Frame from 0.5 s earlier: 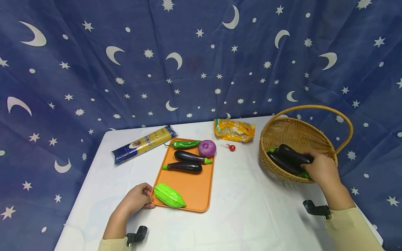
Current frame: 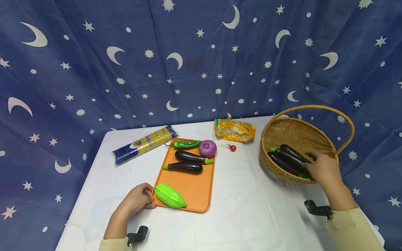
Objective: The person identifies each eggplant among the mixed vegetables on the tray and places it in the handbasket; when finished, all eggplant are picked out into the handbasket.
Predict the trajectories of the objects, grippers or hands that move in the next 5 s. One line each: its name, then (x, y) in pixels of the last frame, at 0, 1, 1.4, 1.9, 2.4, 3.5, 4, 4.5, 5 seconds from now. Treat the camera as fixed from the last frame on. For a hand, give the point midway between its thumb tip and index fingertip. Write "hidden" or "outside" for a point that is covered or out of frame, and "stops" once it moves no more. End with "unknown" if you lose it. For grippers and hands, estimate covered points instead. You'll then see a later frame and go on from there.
right hand: (304, 158) (295, 143) (284, 141) (270, 138) (257, 138) (228, 147) (215, 152) (203, 157) (195, 163)

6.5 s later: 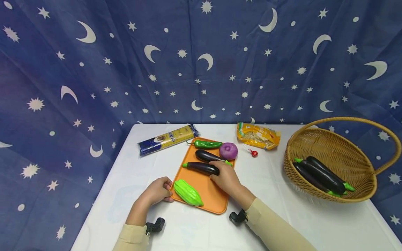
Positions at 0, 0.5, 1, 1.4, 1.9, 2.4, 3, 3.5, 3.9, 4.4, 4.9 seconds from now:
dark purple eggplant with green stem: (203, 168) (206, 164) (211, 159) (214, 158) (219, 156) (227, 153) (234, 150) (242, 148) (249, 147) (257, 146) (266, 146)
right hand: (209, 169) (212, 166) (217, 164) (220, 162) (225, 159) (232, 157) (240, 154) (247, 153) (255, 152) (262, 151) (271, 151)

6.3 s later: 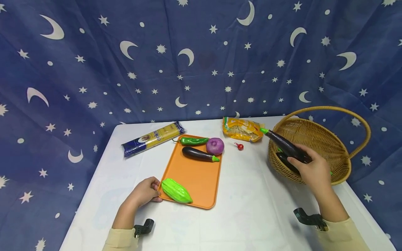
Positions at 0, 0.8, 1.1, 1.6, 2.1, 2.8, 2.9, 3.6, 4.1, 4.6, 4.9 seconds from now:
dark purple eggplant with green stem: (288, 147) (307, 153) (311, 154) (311, 156) (308, 159) (302, 163) stops
right hand: (292, 151) (311, 157) (316, 159) (318, 162) (316, 164) (313, 163) (313, 162) (315, 154) (309, 149) (295, 145) (288, 143)

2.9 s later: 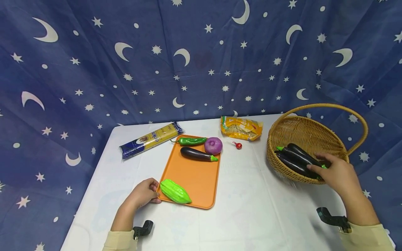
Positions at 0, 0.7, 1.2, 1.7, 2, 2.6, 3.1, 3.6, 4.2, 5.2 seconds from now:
right hand: (311, 160) (313, 152) (306, 147) (292, 144) (285, 142) (271, 140) (258, 140) (246, 140) (234, 140) (216, 147)

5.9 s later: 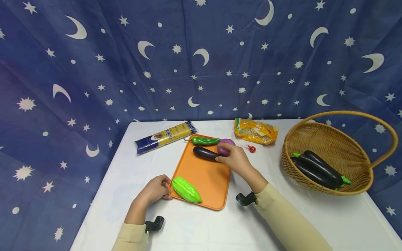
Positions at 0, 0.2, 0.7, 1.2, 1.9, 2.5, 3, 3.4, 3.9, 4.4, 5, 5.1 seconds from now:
dark purple eggplant with green stem: (209, 155) (209, 155) (209, 155) (208, 155) (206, 158) (209, 154) (212, 150) (219, 146) (226, 141) (241, 137) (263, 135) (266, 135)
right hand: (216, 152) (213, 154) (206, 154) (202, 153) (202, 157) (204, 153) (208, 150) (215, 146) (224, 142) (239, 138) (260, 135) (264, 135)

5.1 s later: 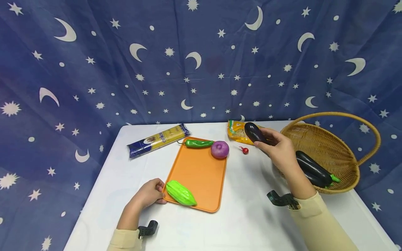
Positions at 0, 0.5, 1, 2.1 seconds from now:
dark purple eggplant with green stem: (258, 136) (273, 138) (289, 143) (311, 156)
right hand: (256, 136) (272, 137) (288, 142) (310, 156)

